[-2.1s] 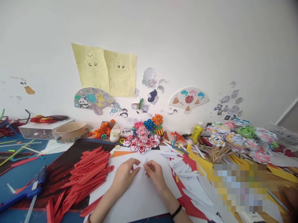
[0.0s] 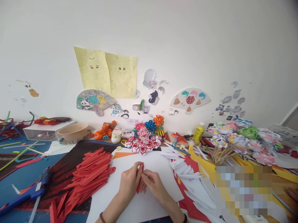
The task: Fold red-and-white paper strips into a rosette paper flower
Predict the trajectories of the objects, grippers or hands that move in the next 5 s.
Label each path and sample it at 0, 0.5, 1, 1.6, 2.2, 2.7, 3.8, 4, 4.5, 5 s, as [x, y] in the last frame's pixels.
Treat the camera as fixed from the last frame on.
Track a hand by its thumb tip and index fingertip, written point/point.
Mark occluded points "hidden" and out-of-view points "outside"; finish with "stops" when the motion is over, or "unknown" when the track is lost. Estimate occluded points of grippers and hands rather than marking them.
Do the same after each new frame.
folded white paper strip layered with red: [142, 176] [146, 174] [148, 171] [147, 175] [144, 178] [144, 178] [146, 177] [147, 177] [145, 178] [149, 172]
folded red paper strip: [140, 178] [144, 172] [149, 170] hidden hidden hidden hidden hidden hidden hidden
folded red paper strip: hidden hidden hidden hidden hidden [139, 181] [143, 173] [144, 174] [142, 177] [147, 170]
left hand: [141, 167]/[142, 166] [144, 167]/[144, 173] [145, 171]/[151, 165] [119, 165]/[123, 165] [123, 164]/[127, 164] [141, 166]/[143, 166] [142, 169]/[144, 176] [142, 172]/[146, 175] [143, 169]/[141, 179] [141, 175]/[148, 168]
right hand: [142, 172]/[138, 181] [145, 169]/[145, 181] [148, 167]/[146, 177] [149, 167]/[145, 173] [146, 168]/[143, 175] [141, 173]/[142, 181] [145, 170]/[147, 177] [146, 170]/[148, 178] [145, 174]/[149, 182] [148, 168]/[151, 176]

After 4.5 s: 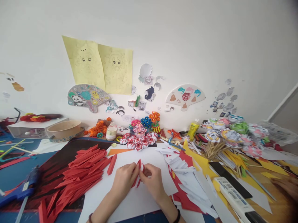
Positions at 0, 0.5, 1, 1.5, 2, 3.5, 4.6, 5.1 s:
folded white paper strip layered with red: [140, 174] [144, 168] [144, 166] [145, 169] [143, 172] [140, 175] [147, 178] [151, 176]
folded red paper strip: [137, 173] [142, 166] [144, 165] hidden hidden hidden hidden hidden
left hand: [138, 165]/[135, 175] [136, 171]/[143, 164] [137, 171]/[143, 162] [143, 169]/[147, 171] [146, 170]/[145, 174] [142, 174]/[141, 182] [144, 170]/[146, 175] [177, 172]/[178, 166]
right hand: [140, 169]/[144, 177] [143, 163]/[146, 172] [143, 163]/[147, 170] [145, 162]/[150, 167] [144, 164]/[148, 170] [141, 176]/[142, 173] [149, 172]/[151, 176] unknown

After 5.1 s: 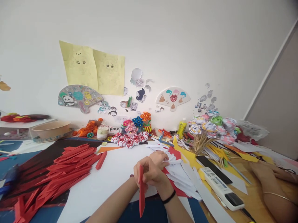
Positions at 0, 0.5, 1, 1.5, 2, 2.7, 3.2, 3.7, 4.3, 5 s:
folded white paper strip layered with red: [138, 161] [142, 159] [136, 160] [134, 162] [135, 160] [135, 161] [132, 161] [136, 158] stops
left hand: [163, 157]/[164, 152] [147, 153]/[148, 148] [137, 159]/[134, 166] [134, 163]/[130, 170] [133, 164]/[133, 168] [132, 166]/[134, 169] [130, 165]/[131, 169] [135, 160]/[136, 168] [137, 162]/[136, 171] [136, 162]/[137, 169]

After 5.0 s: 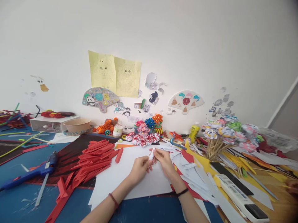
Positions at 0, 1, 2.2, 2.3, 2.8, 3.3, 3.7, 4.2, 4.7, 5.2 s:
left hand: [153, 159]/[153, 166] [153, 158]/[153, 165] [151, 157]/[154, 167] [150, 158]/[153, 166] [146, 160]/[146, 165] [149, 155]/[148, 159] [148, 159]/[147, 163] [145, 158]/[145, 162] [145, 159]/[145, 163] [146, 158]/[145, 164]
right hand: [155, 149]/[149, 151] [154, 151]/[149, 150] [153, 152]/[149, 151] [153, 152]/[149, 152] [148, 155]/[146, 159] stops

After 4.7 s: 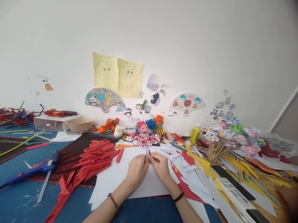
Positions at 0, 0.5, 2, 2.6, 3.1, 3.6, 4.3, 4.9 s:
folded white paper strip layered with red: [148, 157] [149, 157] [151, 158] [152, 156] [152, 155] [152, 156] [151, 157] [152, 165]
left hand: [145, 159]/[146, 164] [147, 159]/[146, 165] [155, 162]/[154, 168] [153, 161]/[153, 168] [153, 160]/[152, 166] [153, 160]/[153, 167] [123, 152]/[125, 152] [136, 154]/[138, 154]
right hand: [149, 155]/[147, 159] [150, 155]/[148, 158] [152, 154]/[153, 161] [154, 151]/[152, 157] [152, 153]/[152, 161] [151, 154]/[152, 162] [151, 154]/[153, 161] [152, 163]/[149, 166]

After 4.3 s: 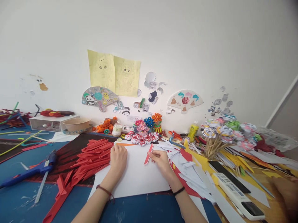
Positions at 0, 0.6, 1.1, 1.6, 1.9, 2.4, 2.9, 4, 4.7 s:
folded white paper strip layered with red: [149, 155] [150, 163] [163, 193] [158, 154] [155, 148] [156, 148] [156, 148] [153, 152] [150, 156]
folded white paper strip: hidden hidden hidden hidden [152, 142] [155, 147] [155, 147] [151, 151] [148, 159]
left hand: [120, 151]/[123, 151] [134, 152]/[136, 153] [173, 157]/[172, 152] unknown
right hand: [148, 152]/[151, 159] [150, 161]/[147, 164] [169, 197]/[161, 199] [161, 152]/[154, 155] [156, 147]/[156, 153] [157, 147]/[157, 152] [156, 146]/[155, 151] [151, 150]/[149, 153] [148, 155]/[149, 161]

